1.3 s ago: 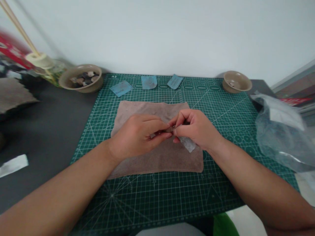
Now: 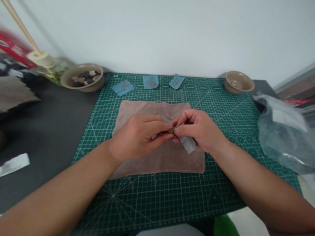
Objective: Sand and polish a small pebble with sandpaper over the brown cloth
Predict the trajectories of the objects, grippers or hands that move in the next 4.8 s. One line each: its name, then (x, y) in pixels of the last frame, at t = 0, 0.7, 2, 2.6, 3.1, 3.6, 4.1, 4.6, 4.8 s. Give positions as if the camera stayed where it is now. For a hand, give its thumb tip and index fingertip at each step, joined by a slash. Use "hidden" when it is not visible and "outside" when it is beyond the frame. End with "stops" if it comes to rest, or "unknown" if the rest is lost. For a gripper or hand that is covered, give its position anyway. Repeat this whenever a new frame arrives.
left hand: (172, 137)/(173, 135) (172, 137)/(173, 135) (173, 136)/(174, 133) (173, 139)/(174, 136) (173, 139)/(175, 135) (173, 138)/(175, 133) (172, 137)/(176, 132) (171, 131)/(182, 125) (169, 129)/(174, 123)

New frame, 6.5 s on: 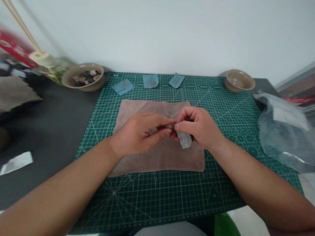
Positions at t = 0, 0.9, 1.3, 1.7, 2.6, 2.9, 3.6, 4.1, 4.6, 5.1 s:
left hand: (169, 132)/(178, 125) (169, 133)/(178, 126) (169, 133)/(175, 126) (170, 134)/(176, 129) (169, 133)/(176, 127) (169, 133)/(176, 127) (169, 135)/(177, 128) (168, 134)/(172, 129) (168, 134)/(174, 128) (168, 134)/(175, 128)

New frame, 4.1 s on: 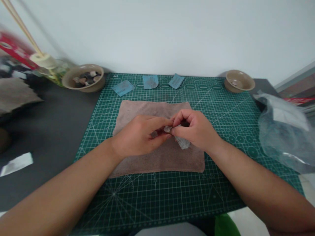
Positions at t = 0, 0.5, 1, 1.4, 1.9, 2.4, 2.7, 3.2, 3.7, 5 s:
left hand: (168, 135)/(172, 130) (167, 135)/(174, 129) (167, 135)/(175, 129) (167, 135)/(175, 130) (163, 134)/(175, 129) (162, 133)/(176, 127) (166, 129)/(177, 124) (168, 129)/(177, 123) (167, 128)/(176, 122) (169, 130)/(176, 124)

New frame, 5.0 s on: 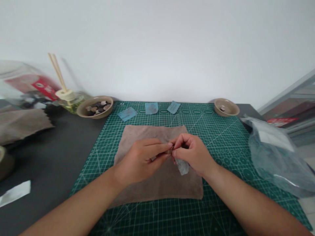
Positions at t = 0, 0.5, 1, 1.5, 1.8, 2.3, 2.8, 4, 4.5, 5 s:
gray sandpaper piece with a dark side: (183, 166) (182, 165) (181, 167) (182, 166) (182, 165) (182, 165) (181, 164) (175, 166) (172, 166) (175, 161)
right hand: (173, 155)/(176, 151) (173, 155)/(177, 150) (172, 156)/(175, 152) (172, 154)/(176, 151) (173, 153)/(177, 150) (174, 155)/(179, 150) (169, 154)/(174, 150) (165, 157)/(170, 161) (160, 160)/(173, 162) (165, 154)/(164, 153)

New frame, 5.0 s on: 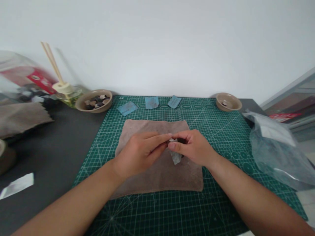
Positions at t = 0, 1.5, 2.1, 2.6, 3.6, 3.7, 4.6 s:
small brown pebble: (168, 142) hidden hidden (165, 143) (170, 154) stops
gray sandpaper piece with a dark side: (176, 155) (175, 161) (178, 163) (188, 149) (189, 125) (190, 124) (196, 111)
left hand: (167, 144)/(174, 137) (171, 152)/(176, 154) (170, 151)/(175, 150) (166, 151)/(170, 140) (167, 157)/(174, 158) (167, 157)/(174, 158) (166, 159)/(173, 163)
right hand: (165, 147)/(165, 147) (166, 154)/(170, 156) (166, 153)/(168, 155) (180, 137)/(182, 143) (185, 127)/(189, 111) unknown

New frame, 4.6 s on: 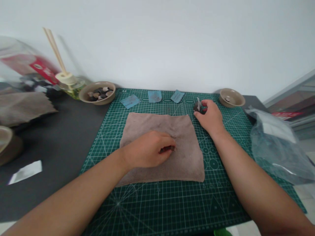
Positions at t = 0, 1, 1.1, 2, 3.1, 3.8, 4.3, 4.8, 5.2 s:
small brown pebble: (173, 148) (172, 129) (173, 129) (174, 131) (174, 136) (173, 139) (172, 142) (173, 144) (173, 145)
gray sandpaper piece with a dark side: (199, 106) (176, 125) (176, 124) (177, 125) (200, 100) (197, 102) (197, 101) (193, 103) hidden
left hand: (169, 151)/(176, 155) (174, 133)/(175, 129) (174, 134)/(175, 130) (174, 138)/(177, 129) (173, 138)/(178, 137) (173, 141)/(178, 140) (172, 144)/(179, 145) (172, 146)/(178, 148) (172, 146)/(177, 148)
right hand: (197, 113)/(200, 103) (180, 129)/(177, 118) (177, 130)/(178, 118) (183, 121)/(186, 114) (203, 106)/(206, 98) (200, 108)/(201, 102) (198, 107)/(201, 103) (186, 106)/(189, 100) (178, 99)/(184, 91)

